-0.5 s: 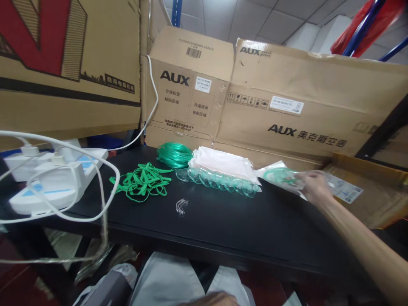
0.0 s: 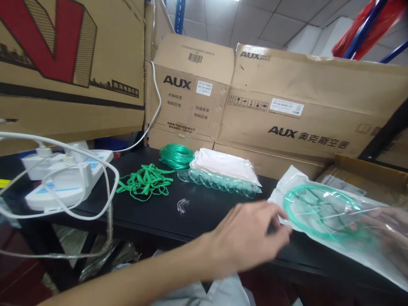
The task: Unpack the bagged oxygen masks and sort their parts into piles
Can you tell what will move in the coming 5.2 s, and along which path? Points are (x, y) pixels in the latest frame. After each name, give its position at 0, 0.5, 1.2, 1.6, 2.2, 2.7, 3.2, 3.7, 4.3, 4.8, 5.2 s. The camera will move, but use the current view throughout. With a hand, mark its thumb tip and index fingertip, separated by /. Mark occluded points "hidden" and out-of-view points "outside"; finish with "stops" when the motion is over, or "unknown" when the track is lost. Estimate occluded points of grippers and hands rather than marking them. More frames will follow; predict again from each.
white and clear plastic bag: (331, 221) (293, 205) (230, 163) (229, 163) (224, 164) stops
coiled green tubing: (325, 212) (301, 211) (310, 234) (293, 229) (261, 232) (254, 229) (257, 235) (255, 238) (255, 233) (255, 232) (259, 233)
clear green oxygen mask: (333, 212) (299, 206) (298, 225) (286, 220) (255, 215) (253, 223) (276, 182) (248, 191) (232, 210) (237, 217) (240, 219)
green elastic strap: (354, 226) (317, 226) (322, 243) (306, 237) (270, 215) (259, 214) (260, 190) (235, 188) (229, 197) (232, 216) (234, 220)
metal nose clip: hidden hidden hidden hidden hidden (240, 217) hidden hidden (224, 204) hidden hidden
left hand: (291, 233)/(286, 224) (253, 165)/(247, 175) (214, 155)/(210, 148) (222, 169)/(219, 159) (261, 221)/(256, 208) (238, 221)/(243, 203) (242, 222)/(242, 210) (255, 221)/(247, 205) (249, 218)/(239, 220) (262, 241)/(241, 233) (253, 239)/(240, 231)

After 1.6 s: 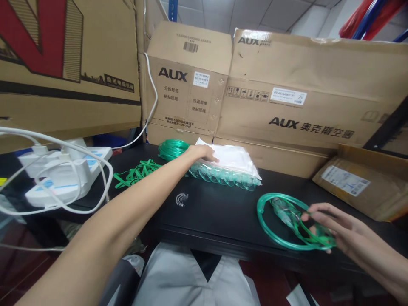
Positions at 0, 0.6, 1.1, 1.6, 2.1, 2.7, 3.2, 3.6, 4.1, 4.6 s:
coiled green tubing: (293, 221) (260, 224) (251, 222) (254, 228) (252, 231) (252, 226) (253, 225) (256, 226) (254, 222) (263, 228)
clear green oxygen mask: (286, 212) (254, 208) (253, 215) (276, 175) (247, 184) (231, 203) (236, 210) (239, 212) (221, 195) (222, 195)
green elastic strap: (306, 229) (270, 207) (258, 207) (259, 183) (235, 181) (228, 190) (231, 209) (233, 213) (219, 196) (222, 192)
metal nose clip: hidden hidden (240, 210) hidden hidden (222, 197) hidden hidden hidden hidden
left hand: (221, 163)/(219, 153) (259, 214)/(255, 200) (237, 214)/(243, 196) (241, 215)/(242, 203) (253, 214)/(246, 198) (247, 211)/(237, 213) (260, 233)/(240, 225) (251, 231)/(239, 223) (234, 207)/(229, 186) (239, 210)/(233, 179)
right hand: (314, 214)/(308, 212) (274, 203)/(273, 203) (280, 234)/(274, 232) (293, 193)/(284, 199) (253, 213)/(254, 226) (245, 225)/(247, 231) (244, 225)/(244, 232) (247, 222)/(247, 235) (245, 219)/(243, 223) (281, 265)/(274, 239)

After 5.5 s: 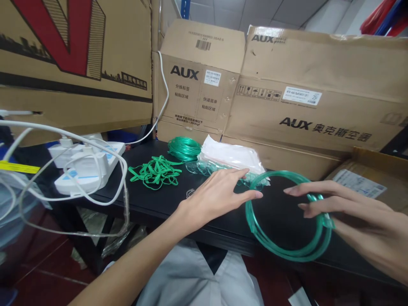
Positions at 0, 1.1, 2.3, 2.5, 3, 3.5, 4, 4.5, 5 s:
coiled green tubing: (289, 215) (191, 136) (186, 142) stops
clear green oxygen mask: hidden (220, 198) (245, 177) (255, 174) (256, 171) (301, 171) (271, 180) (279, 177) (267, 182)
green elastic strap: hidden (217, 189) (237, 186) (242, 180) (249, 179) (261, 179) (246, 190) (252, 192) (248, 193)
metal nose clip: hidden hidden (240, 173) hidden hidden hidden hidden hidden (263, 178)
left hand: (265, 196)/(254, 173) (188, 118)/(187, 120) (248, 183)/(245, 164) (248, 181)/(245, 166) (253, 183)/(253, 183) (252, 188)/(248, 192) (255, 177)/(252, 180) (253, 189)/(248, 195) (254, 183)/(254, 194)
right hand: (316, 216)/(305, 219) (284, 202)/(277, 190) (247, 184)/(245, 169) (254, 177)/(256, 173) (262, 180)/(253, 174) (306, 164)/(297, 170) (271, 182)/(267, 177) (279, 179)/(276, 172) (268, 189)/(265, 178)

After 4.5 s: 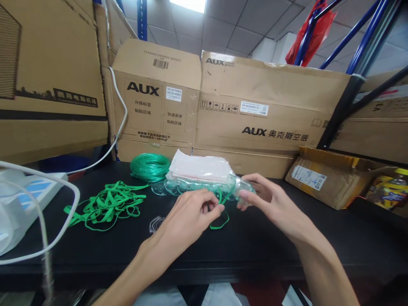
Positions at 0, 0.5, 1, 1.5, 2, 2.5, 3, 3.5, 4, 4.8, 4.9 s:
clear green oxygen mask: (242, 190) (232, 197) (228, 194) (247, 178) (244, 182) (228, 195) (216, 197) (225, 196) (218, 201) (221, 197) (222, 198)
green elastic strap: (220, 210) (215, 213) (211, 208) (201, 199) (121, 177) hidden hidden hidden hidden hidden hidden
metal nose clip: hidden (227, 194) (225, 188) (232, 182) (240, 175) (219, 191) (219, 194) (218, 196) (217, 198) (219, 188) (219, 189)
left hand: (222, 206)/(217, 213) (221, 200)/(222, 212) (217, 195)/(211, 210) (207, 183)/(200, 197) (126, 161)/(121, 171) (182, 177)/(180, 189) (221, 192)/(221, 208) (219, 193)/(223, 202) (217, 196)/(226, 194) (223, 197)/(222, 200) (221, 196)/(221, 199)
right hand: (241, 192)/(240, 184) (233, 205)/(230, 192) (225, 205)/(228, 189) (240, 187)/(248, 175) (240, 190)/(244, 177) (224, 204)/(225, 189) (220, 197)/(211, 188) (223, 203)/(219, 185) (220, 198)/(214, 187) (223, 193)/(218, 181) (221, 194)/(216, 182)

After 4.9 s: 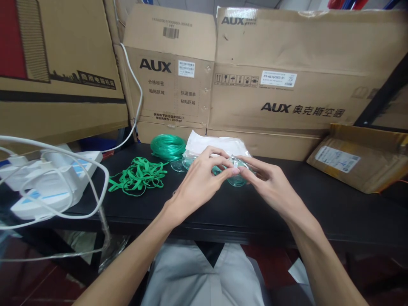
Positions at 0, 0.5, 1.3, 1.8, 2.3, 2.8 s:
metal nose clip: (235, 163) (237, 167) (230, 171) (230, 171) (230, 172) hidden
left hand: (238, 170)/(237, 173) (238, 173)/(237, 175) (234, 180)/(240, 164) (235, 179)/(241, 164) (236, 181)/(242, 166) (231, 174)/(230, 167)
right hand: (238, 168)/(232, 157) (239, 170)/(231, 159) (238, 183)/(236, 170) (240, 178)/(238, 170) (238, 172)/(235, 171) (236, 178)/(235, 178)

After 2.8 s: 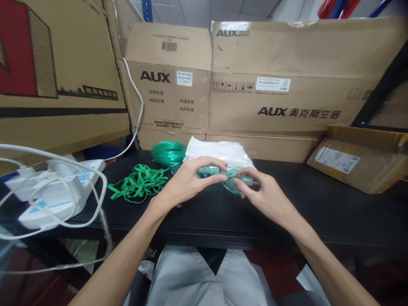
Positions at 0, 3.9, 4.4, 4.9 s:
clear green oxygen mask: (237, 182) (248, 176) stops
right hand: (234, 183)/(234, 182) (250, 175)/(246, 169) (250, 175)/(248, 163) (249, 177)/(246, 168)

